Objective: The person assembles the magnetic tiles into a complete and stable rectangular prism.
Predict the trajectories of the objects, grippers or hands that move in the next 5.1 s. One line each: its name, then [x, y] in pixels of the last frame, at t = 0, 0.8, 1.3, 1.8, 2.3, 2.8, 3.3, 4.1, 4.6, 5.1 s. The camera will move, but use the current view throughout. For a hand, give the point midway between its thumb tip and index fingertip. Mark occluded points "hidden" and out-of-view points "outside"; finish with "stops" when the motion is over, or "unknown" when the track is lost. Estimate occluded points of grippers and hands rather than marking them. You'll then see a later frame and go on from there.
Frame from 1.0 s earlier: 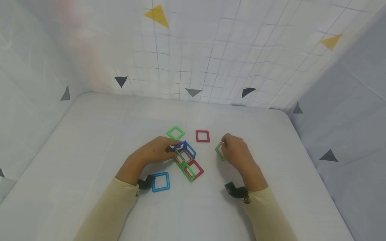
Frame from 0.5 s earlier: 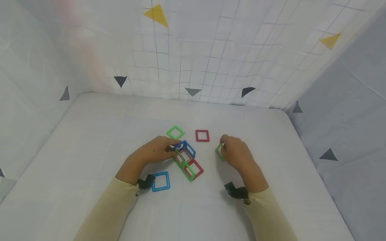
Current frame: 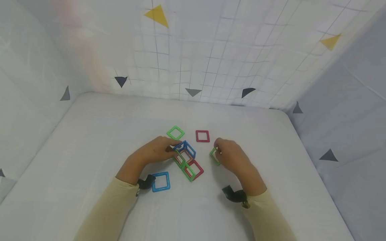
multicolored magnetic tile box: [188, 161] [188, 161] [188, 161] [188, 161] [189, 161] [189, 161] [191, 161] [197, 162] stops
green and red square tile: [215, 155] [207, 159] [203, 161] [201, 163] [200, 164] [200, 164] [202, 163] [206, 168] [206, 168] [203, 167]
left hand: [184, 150] [184, 150] [184, 150] [184, 150] [184, 150] [180, 154] [183, 152] [191, 152] [198, 157] [197, 157]
right hand: [219, 151] [209, 156] [206, 160] [203, 161] [200, 162] [201, 151] [201, 149] [203, 145] stops

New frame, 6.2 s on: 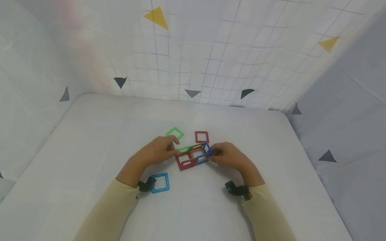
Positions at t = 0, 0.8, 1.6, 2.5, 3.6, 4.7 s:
blue square tile: [160, 183] [160, 183] [160, 183] [168, 181] [164, 177] [164, 161]
left hand: [183, 150] [184, 147] [175, 169] [170, 183] [170, 179] [172, 160]

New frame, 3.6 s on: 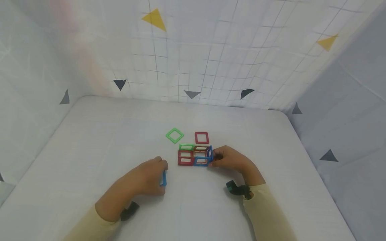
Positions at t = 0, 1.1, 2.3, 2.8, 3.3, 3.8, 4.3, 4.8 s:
blue square tile: [164, 179] [163, 162] [173, 153] [177, 154] stops
left hand: [169, 180] [172, 161] [180, 153] [182, 153] stops
right hand: [213, 164] [213, 165] [213, 164] [213, 165] [213, 165] [213, 165] [216, 160] [216, 143]

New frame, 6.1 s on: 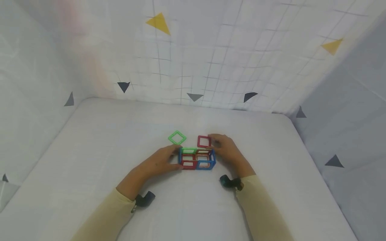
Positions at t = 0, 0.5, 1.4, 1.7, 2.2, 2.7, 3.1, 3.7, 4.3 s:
red square tile: [204, 142] [205, 140] [199, 141] [194, 147] [190, 153] stops
left hand: [186, 157] [185, 158] [186, 158] [186, 158] [186, 158] [186, 158] [186, 158] [184, 158] [175, 146]
right hand: [212, 141] [213, 141] [206, 142] [201, 147] [199, 154] [198, 155] [196, 154] [202, 157] [203, 158]

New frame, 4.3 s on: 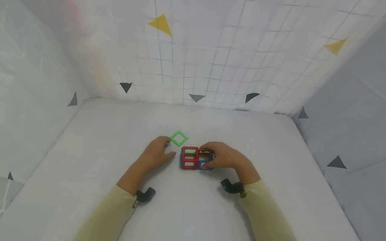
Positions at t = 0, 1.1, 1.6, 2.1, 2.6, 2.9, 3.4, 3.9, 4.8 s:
green square tile: [179, 138] [180, 139] [183, 139] [183, 139] [182, 139] [183, 136] [195, 139] [205, 150] [207, 155]
left hand: [176, 147] [179, 142] [182, 143] [182, 143] [183, 140] [183, 137] [194, 141] [204, 152] [207, 156]
right hand: [204, 159] [211, 160] [210, 160] [212, 160] stops

